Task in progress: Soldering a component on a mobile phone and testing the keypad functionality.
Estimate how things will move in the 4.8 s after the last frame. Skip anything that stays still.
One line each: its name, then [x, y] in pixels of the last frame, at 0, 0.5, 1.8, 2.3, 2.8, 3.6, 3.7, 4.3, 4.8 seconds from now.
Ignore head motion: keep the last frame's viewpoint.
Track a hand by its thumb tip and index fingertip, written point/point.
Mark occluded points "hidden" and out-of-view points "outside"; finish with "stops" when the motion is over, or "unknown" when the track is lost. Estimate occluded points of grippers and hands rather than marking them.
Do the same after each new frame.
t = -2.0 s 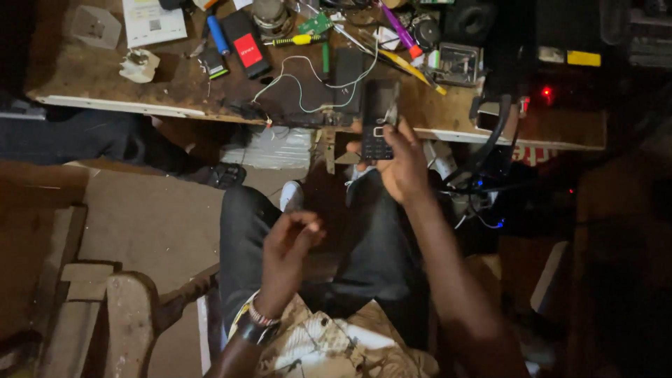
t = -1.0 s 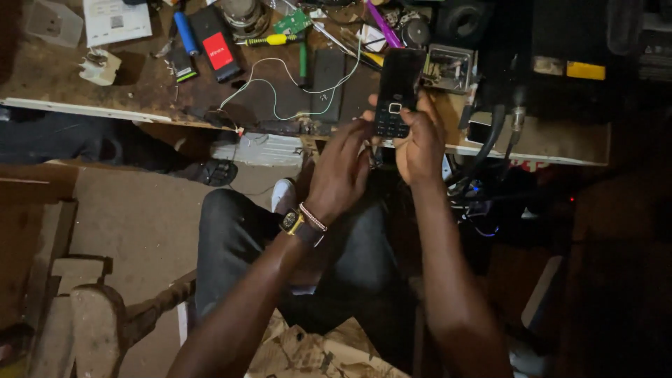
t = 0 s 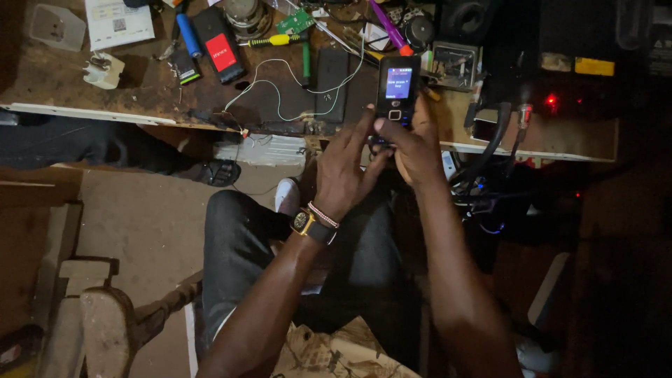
black keypad mobile phone: [397, 100] [390, 99] [383, 102] stops
left hand: [388, 150]/[373, 107] [378, 150]/[368, 107] [359, 141]/[362, 106] [359, 142]/[357, 105] [362, 141]/[359, 105] stops
right hand: [374, 122]/[389, 95] [376, 129]/[385, 93] [389, 106]/[389, 83] [388, 125]/[387, 87] [389, 117]/[386, 84] [390, 107]/[392, 81] [388, 108]/[390, 79] [391, 110]/[389, 82] [392, 111]/[388, 86]

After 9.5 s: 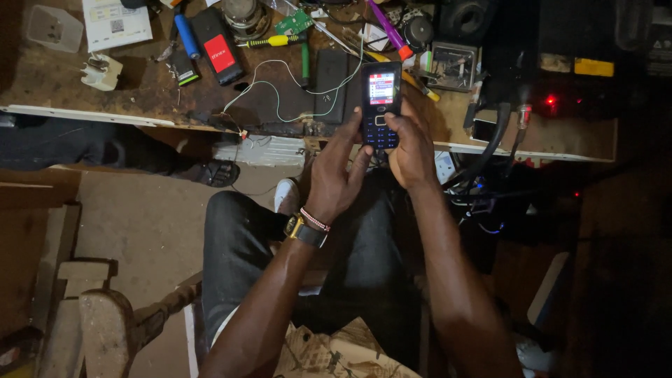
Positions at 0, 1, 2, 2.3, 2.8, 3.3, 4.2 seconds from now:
black keypad mobile phone: [380, 106] [383, 106] [374, 108] [374, 115] [368, 121] [362, 126] [362, 125]
left hand: [369, 148]/[359, 108] [371, 149]/[360, 111] [378, 160]/[355, 109] [379, 161]/[359, 108] [369, 153]/[362, 114] [363, 149]/[358, 113] [360, 149]/[356, 114]
right hand: [390, 113]/[384, 90] [387, 112]/[383, 89] [389, 106]/[375, 95] [378, 109]/[370, 92] [384, 114]/[368, 97] [385, 113]/[367, 105] [387, 110]/[368, 104]

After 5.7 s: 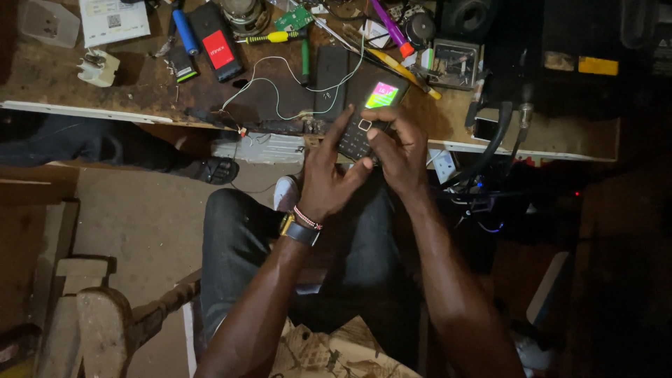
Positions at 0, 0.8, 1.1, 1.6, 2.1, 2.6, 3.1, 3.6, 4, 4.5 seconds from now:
black keypad mobile phone: [370, 119] [377, 115] [375, 120] [379, 136] [378, 142] [377, 140] [375, 138] [371, 140] stops
left hand: [371, 160]/[351, 110] [342, 148]/[356, 124] [349, 152]/[350, 119] [382, 176]/[374, 134] [362, 169]/[374, 143] [355, 167]/[365, 140] [353, 165]/[363, 139] [353, 167]/[362, 144] [348, 166]/[362, 142] [363, 176]/[362, 140]
right hand: [368, 131]/[364, 115] [388, 122]/[376, 106] [391, 123]/[374, 110] [418, 146]/[371, 119] [425, 160]/[371, 130] [417, 171]/[374, 133] [410, 172]/[374, 134] [399, 172]/[367, 135] [404, 174]/[370, 137] [399, 172]/[369, 134]

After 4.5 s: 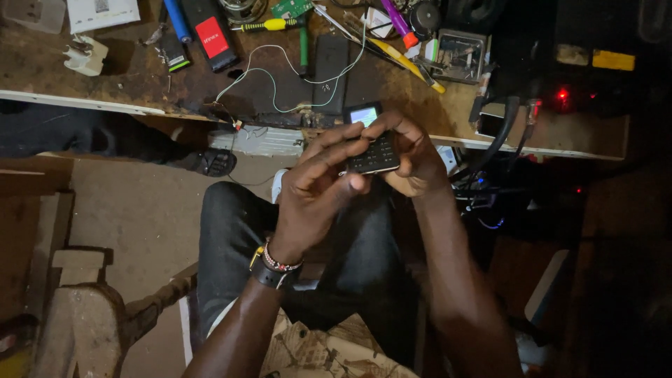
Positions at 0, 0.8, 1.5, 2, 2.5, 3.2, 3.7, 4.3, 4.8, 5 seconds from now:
black keypad mobile phone: [370, 140] [359, 129] [359, 130] [351, 147] [321, 191] [317, 279] [296, 316] [307, 343] [294, 355] [295, 355]
black-handled soldering iron: hidden hidden hidden hidden hidden hidden hidden [472, 299] [446, 349] [433, 358]
left hand: [361, 177]/[361, 139] [326, 156]/[321, 149] [329, 155]/[324, 145] [319, 174]/[347, 128] [258, 166]/[323, 181] [324, 279]/[334, 264] [295, 314]/[311, 292] [332, 349]/[331, 309] [324, 354]/[319, 325] [323, 355]/[318, 326]
right hand: [399, 172]/[368, 131] [365, 163]/[356, 124] [371, 166]/[356, 126] [376, 171]/[349, 137] [514, 147]/[465, 125] outside outside [507, 322]/[500, 306] [470, 338]/[421, 360] outside/[459, 342]

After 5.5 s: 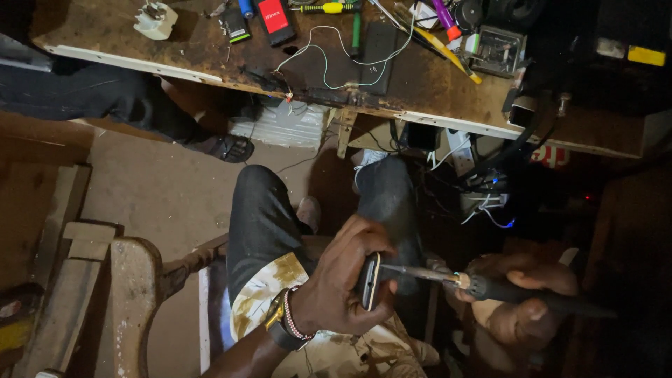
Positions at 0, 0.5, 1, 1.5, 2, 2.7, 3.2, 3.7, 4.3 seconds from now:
black-handled soldering iron: [496, 289] [495, 290] [498, 290] [502, 291] [504, 291] [503, 287] [516, 292] [504, 288] [499, 288]
right hand: [537, 304]/[516, 278] [531, 302]/[513, 281] [530, 301]/[519, 284] [535, 305]/[520, 285] [537, 304]/[519, 282] [533, 304]/[519, 280] [559, 311]/[536, 283] [541, 305]/[524, 282] [537, 302]/[519, 281]

